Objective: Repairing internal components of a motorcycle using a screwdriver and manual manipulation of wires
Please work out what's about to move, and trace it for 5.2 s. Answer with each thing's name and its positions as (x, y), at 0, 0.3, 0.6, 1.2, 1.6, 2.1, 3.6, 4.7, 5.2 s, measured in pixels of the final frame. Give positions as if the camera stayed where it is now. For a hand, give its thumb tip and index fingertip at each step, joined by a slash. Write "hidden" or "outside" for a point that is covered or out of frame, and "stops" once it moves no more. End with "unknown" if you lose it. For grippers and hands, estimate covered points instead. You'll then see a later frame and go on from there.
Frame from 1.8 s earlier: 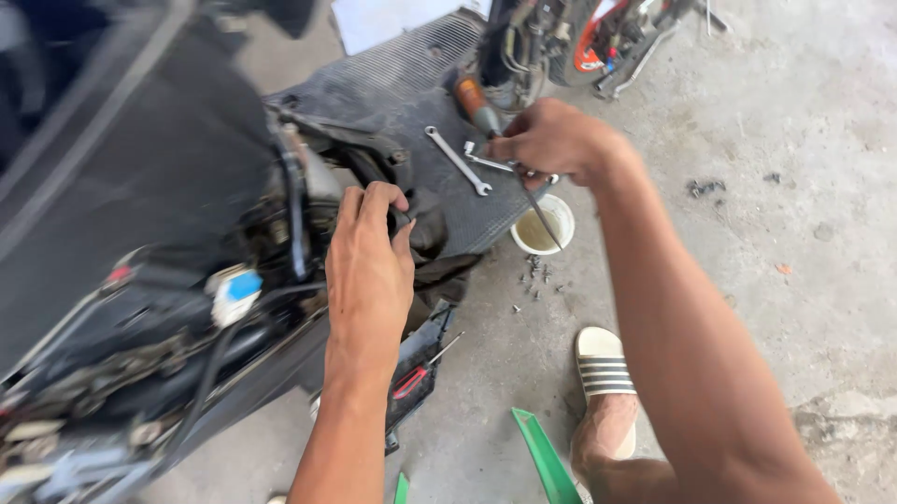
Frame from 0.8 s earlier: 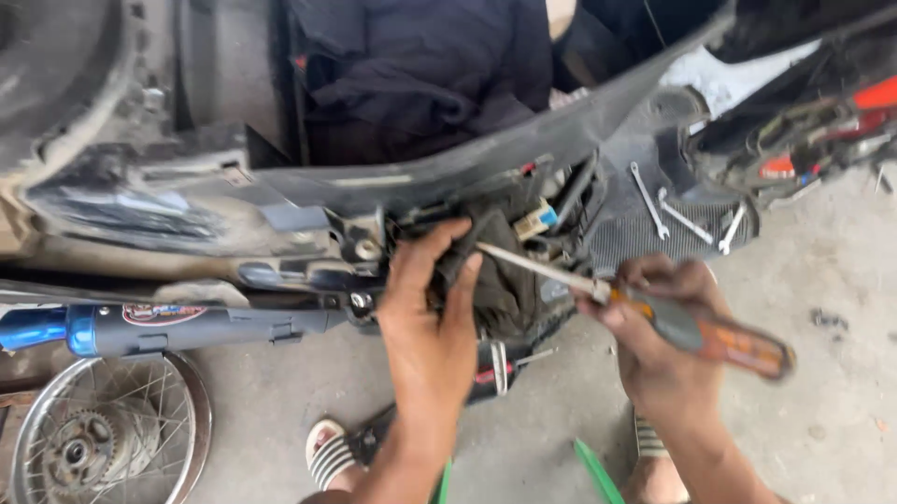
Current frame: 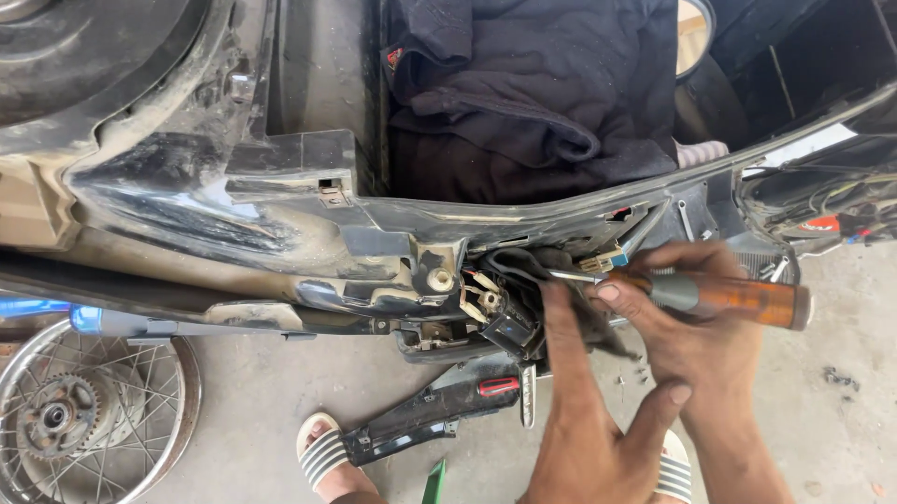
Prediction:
orange and gray flathead screwdriver: (645, 286) (655, 303) (641, 300) (623, 300) (634, 299) (650, 305) (608, 305) (719, 338) (665, 331)
dark gray rag: (540, 280) (528, 276) (538, 282) (538, 282) (539, 280) (543, 283) (535, 283) (568, 299) (564, 285)
left hand: (678, 386)/(558, 284) (671, 357)/(555, 273) (678, 361)/(566, 286) (676, 366)/(573, 281) (685, 370)/(582, 278) (690, 359)/(597, 275) (636, 348)/(580, 283) (537, 326)/(533, 288) (575, 331)/(588, 292)
right hand: (602, 295)/(651, 266) (686, 334)/(741, 307) (644, 323)/(656, 287) (628, 326)/(636, 290) (639, 320)/(645, 286) (660, 336)/(667, 294) (614, 324)/(614, 293) (713, 366)/(713, 323) (658, 354)/(666, 316)

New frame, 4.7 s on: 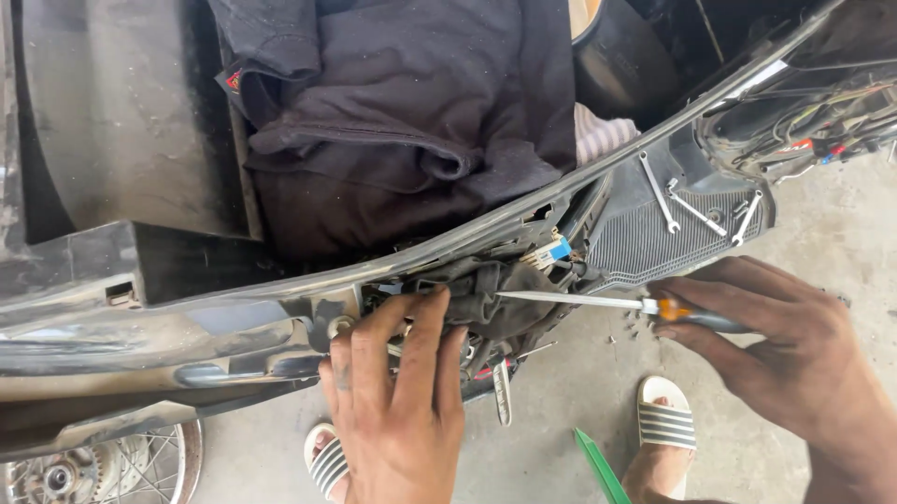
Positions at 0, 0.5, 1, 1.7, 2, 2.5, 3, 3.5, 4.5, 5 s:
orange and gray flathead screwdriver: (673, 309) (613, 309) (725, 315) (576, 261) (587, 264) (598, 262) (560, 268) (572, 269) (550, 270) (713, 271)
dark gray rag: (488, 298) (480, 283) (504, 286) (469, 275) (459, 270) (467, 271) (464, 278) (439, 285) (475, 287) (514, 281)
left hand: (457, 333)/(443, 294) (501, 335)/(505, 290) (611, 369)/(588, 297) (592, 327)/(553, 258) (574, 326)/(562, 256) (609, 335)/(577, 253) (605, 341)/(541, 261) (597, 333)/(562, 259) (632, 364)/(590, 279) (646, 379)/(612, 307)
right hand: (669, 341)/(664, 294) (607, 336)/(612, 293) (723, 338)/(728, 288) (575, 269)/(568, 242) (572, 293)/(572, 249) (606, 275)/(595, 234) (572, 276)/(555, 248) (567, 286)/(565, 263) (593, 284)/(580, 266) (699, 295)/(720, 255)

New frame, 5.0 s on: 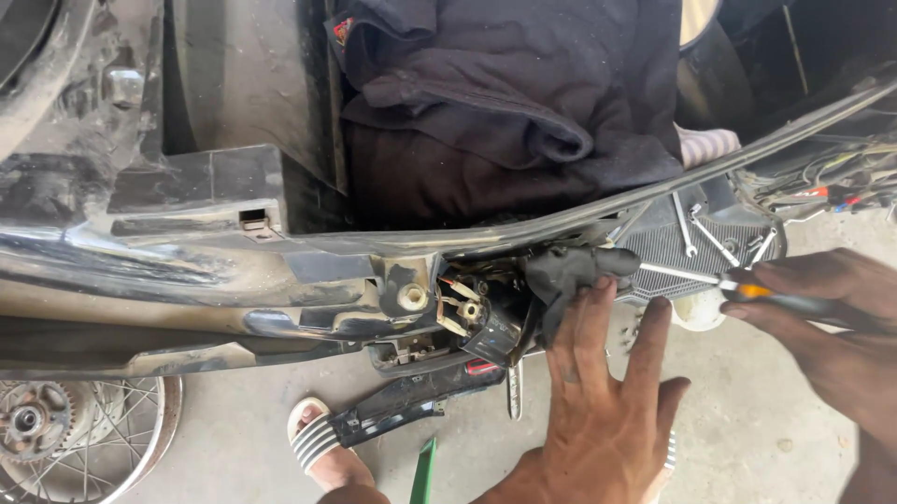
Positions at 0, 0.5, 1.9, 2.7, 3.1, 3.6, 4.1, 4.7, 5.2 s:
orange and gray flathead screwdriver: (754, 291) (835, 321) (738, 321) (644, 330) (646, 342) (694, 377) (695, 357) (700, 379) (712, 322)
dark gray rag: (568, 276) (604, 278) (628, 296) (580, 279) (586, 304) (587, 287) (575, 274) stops
left hand: (689, 383)/(670, 308) (704, 378)/(655, 287) (660, 331)/(604, 263) (645, 341)/(649, 299) (647, 329)/(650, 320) (671, 344)/(650, 299) (643, 329)/(637, 289) (658, 348)/(630, 295) (640, 325)/(633, 275)
right hand: (737, 312)/(764, 276) (817, 342)/(805, 342) (730, 340)/(751, 310) (737, 376)/(718, 317) (716, 401)/(708, 378) (675, 356)/(693, 352) (644, 329)/(661, 331) (675, 371)/(697, 355) (694, 344)/(741, 318)

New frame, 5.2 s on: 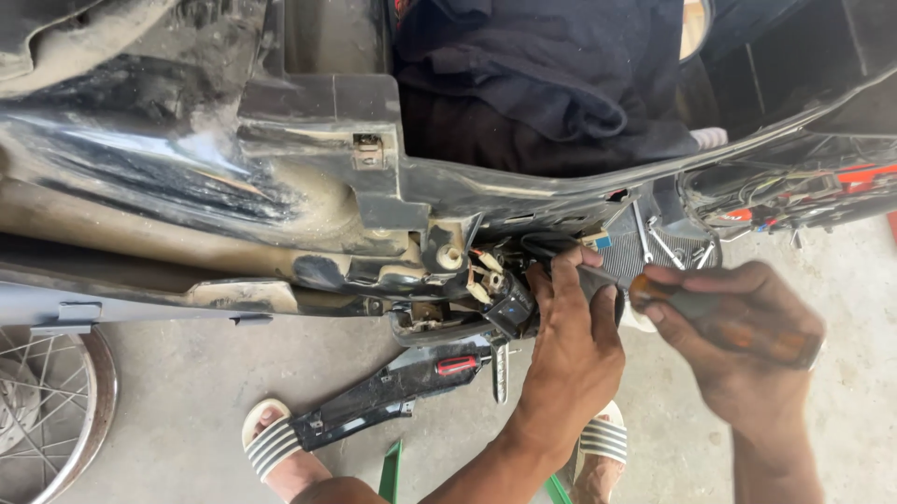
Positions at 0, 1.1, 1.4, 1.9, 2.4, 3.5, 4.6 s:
orange and gray flathead screwdriver: (666, 298) (637, 325) (631, 354) (642, 353) (672, 367) (619, 396) (581, 380)
dark gray rag: (554, 252) (543, 250) (551, 261) (555, 263) (586, 274) (573, 287) (558, 285)
left hand: (605, 301)/(600, 256) (611, 322)/(589, 273) (610, 342)/(592, 275) (613, 338)/(597, 290) (615, 354)/(610, 277) (625, 383)/(601, 327) (605, 365)/(577, 305)
right hand: (650, 319)/(691, 293) (618, 332)/(657, 327) (609, 356)/(656, 359) (614, 336)/(647, 341) (641, 368)/(692, 358) (581, 382)/(613, 380) (559, 346)/(581, 351)

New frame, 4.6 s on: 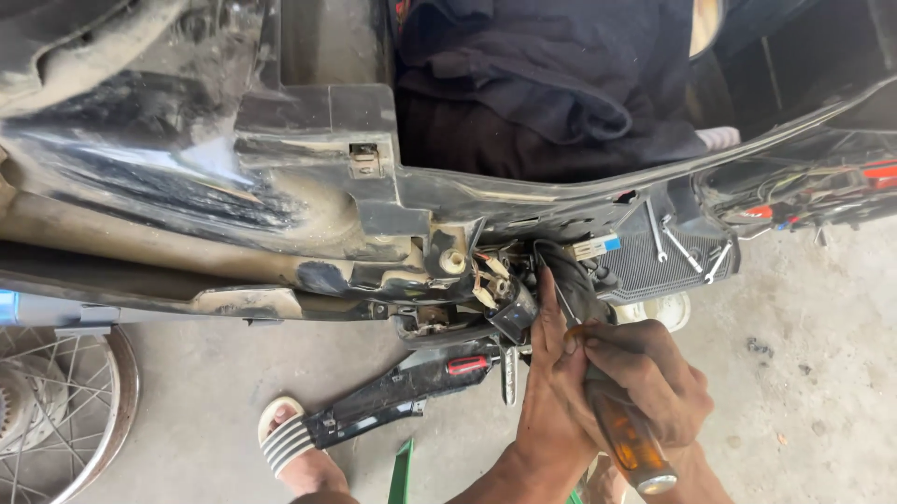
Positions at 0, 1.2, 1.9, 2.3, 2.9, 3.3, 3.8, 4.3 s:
orange and gray flathead screwdriver: (593, 375) (596, 336) (671, 359) (634, 351) (637, 248) (625, 217) (639, 231) (622, 256)
dark gray rag: (569, 280) (566, 262) (584, 280) (592, 277) (583, 277) (601, 280) (604, 281) (594, 286)
left hand: (617, 359)/(589, 300) (637, 356)/(581, 275) (664, 370)/(587, 281) (641, 364)/(589, 289) (651, 328)/(557, 243) (663, 319)/(567, 225) (655, 324)/(574, 215) (663, 318)/(586, 232)
right hand: (571, 341)/(593, 346) (555, 324)/(580, 313) (683, 352)/(679, 379) (602, 344)/(633, 341) (615, 274)/(637, 240) (610, 240)/(631, 226) (623, 247)/(647, 240) (644, 264)/(643, 244)

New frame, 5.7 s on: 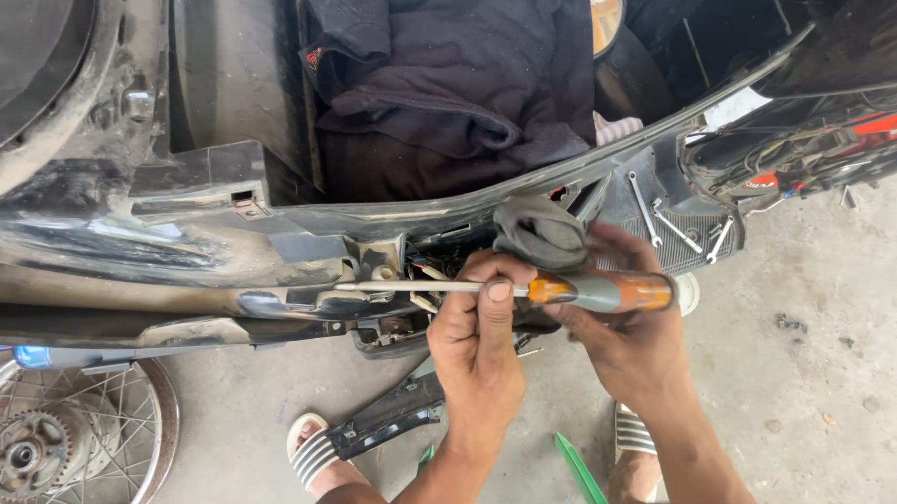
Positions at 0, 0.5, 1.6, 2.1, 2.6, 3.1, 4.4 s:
orange and gray flathead screwdriver: (544, 290) (474, 309) (597, 310) (582, 304) (598, 309) (598, 305) (633, 323)
dark gray rag: (542, 234) (585, 271) (525, 242) (514, 240) (533, 228) (482, 235) (468, 241)
left hand: (502, 288)/(525, 283) (458, 285)/(493, 299) (590, 341)/(587, 328) (573, 330)/(573, 325) (592, 340)/(584, 340) (593, 336)/(589, 327) (621, 352)/(622, 338)
right hand: (552, 314)/(590, 247) (623, 287)/(639, 277) (578, 243)/(516, 250) (560, 246)/(501, 253) (583, 237)/(526, 243) (524, 241)/(469, 246) (514, 264)/(479, 226)

